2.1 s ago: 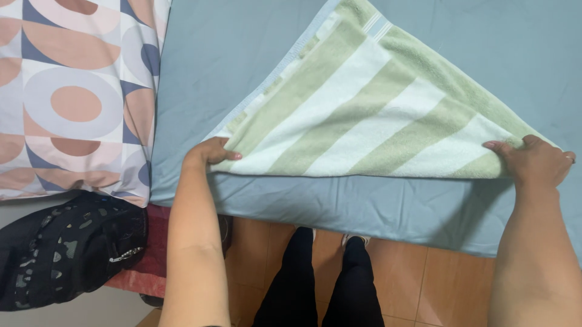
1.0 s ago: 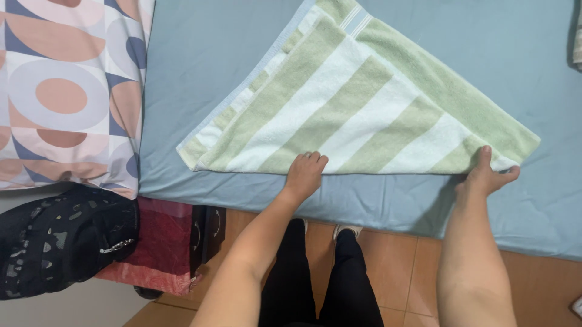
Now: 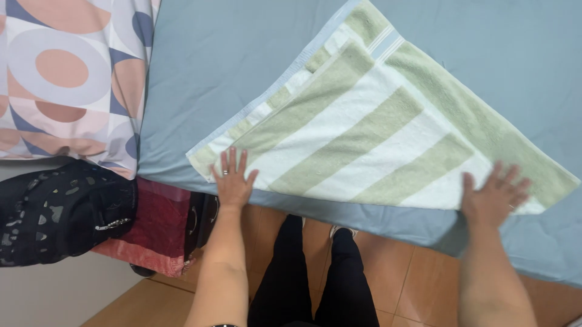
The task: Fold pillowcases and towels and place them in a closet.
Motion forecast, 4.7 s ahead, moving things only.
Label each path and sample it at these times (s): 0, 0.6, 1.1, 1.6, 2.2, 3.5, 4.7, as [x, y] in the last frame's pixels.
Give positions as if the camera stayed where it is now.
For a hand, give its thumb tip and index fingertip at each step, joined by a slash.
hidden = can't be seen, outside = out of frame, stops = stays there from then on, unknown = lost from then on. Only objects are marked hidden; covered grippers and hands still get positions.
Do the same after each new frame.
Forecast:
green and white striped towel: [377, 132] [371, 128] [357, 127] [355, 127] [383, 134] [376, 136] [369, 147]
left hand: [260, 169]/[246, 149] [228, 174]/[224, 169] [231, 173]/[226, 168] [304, 147]/[292, 125] [302, 129]/[281, 105] [262, 172]/[261, 154] [291, 159]/[280, 130]
right hand: [460, 174]/[495, 158] [368, 109]/[387, 88] [390, 82]/[406, 70] [327, 76]/[331, 55] [442, 148]/[467, 140] [478, 198]/[486, 183] [435, 182]/[467, 165]

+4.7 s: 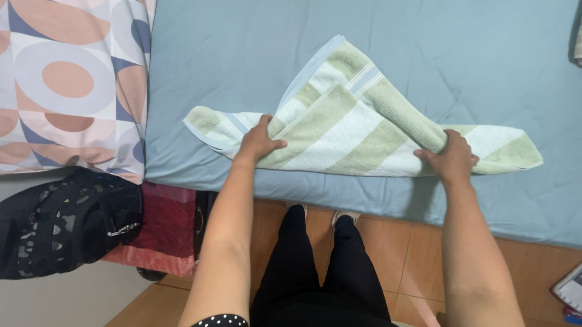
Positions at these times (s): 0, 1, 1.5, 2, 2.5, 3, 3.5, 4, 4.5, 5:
green and white striped towel: [355, 125] [347, 124] [334, 123] [328, 123] [335, 121] [332, 120] [350, 120] [351, 117] [359, 120] [343, 120]
left hand: [283, 143]/[270, 117] [239, 157]/[235, 142] [250, 151]/[243, 136] [229, 154]/[235, 139] [214, 123]/[190, 105] [216, 127]/[206, 118] [335, 108]/[317, 86] [331, 85]/[334, 66] [377, 63]/[384, 56] [402, 154]/[386, 126]
right hand: [417, 153]/[445, 135] [326, 164]/[343, 134] [275, 151]/[264, 137] [263, 155]/[265, 144] [267, 149]/[269, 124] [274, 147]/[276, 124] [409, 156]/[432, 149] [428, 156]/[436, 157] [422, 149]/[433, 154] [462, 156]/[458, 159]

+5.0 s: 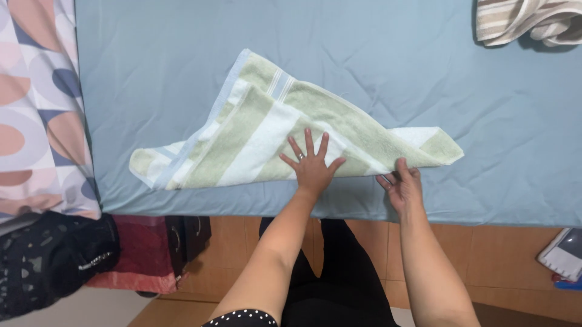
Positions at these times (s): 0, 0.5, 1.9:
green and white striped towel: [282, 134] [278, 130] [261, 141]
left hand: [344, 161]/[325, 135] [350, 170]/[351, 148] [252, 171]/[246, 180]
right hand: [403, 157]/[403, 158] [399, 157]/[401, 155] [354, 171]/[368, 160]

